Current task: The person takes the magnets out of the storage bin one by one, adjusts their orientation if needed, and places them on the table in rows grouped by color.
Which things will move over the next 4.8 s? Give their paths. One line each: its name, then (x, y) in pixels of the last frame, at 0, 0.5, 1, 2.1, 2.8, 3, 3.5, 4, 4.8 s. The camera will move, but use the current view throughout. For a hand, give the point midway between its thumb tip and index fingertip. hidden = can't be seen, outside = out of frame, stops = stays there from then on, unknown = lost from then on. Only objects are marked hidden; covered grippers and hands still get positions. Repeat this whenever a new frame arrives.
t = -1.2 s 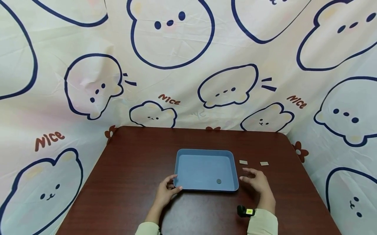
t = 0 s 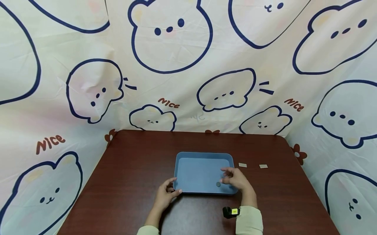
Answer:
small dark round magnet: (219, 184) (216, 182) (210, 179) (210, 180) (209, 180) (209, 180) (210, 180) (210, 179) (212, 175)
right hand: (217, 174) (210, 177) (206, 171) (206, 179) (206, 180) (205, 181) (205, 180) (206, 179) (209, 176)

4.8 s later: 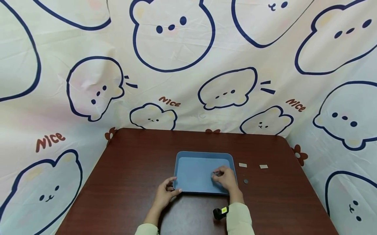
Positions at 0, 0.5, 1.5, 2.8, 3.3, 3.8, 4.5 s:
small dark round magnet: (213, 174) (212, 174) (233, 178) (262, 181) (267, 182) stops
right hand: (209, 176) (208, 175) (229, 179) (259, 182) (264, 183) stops

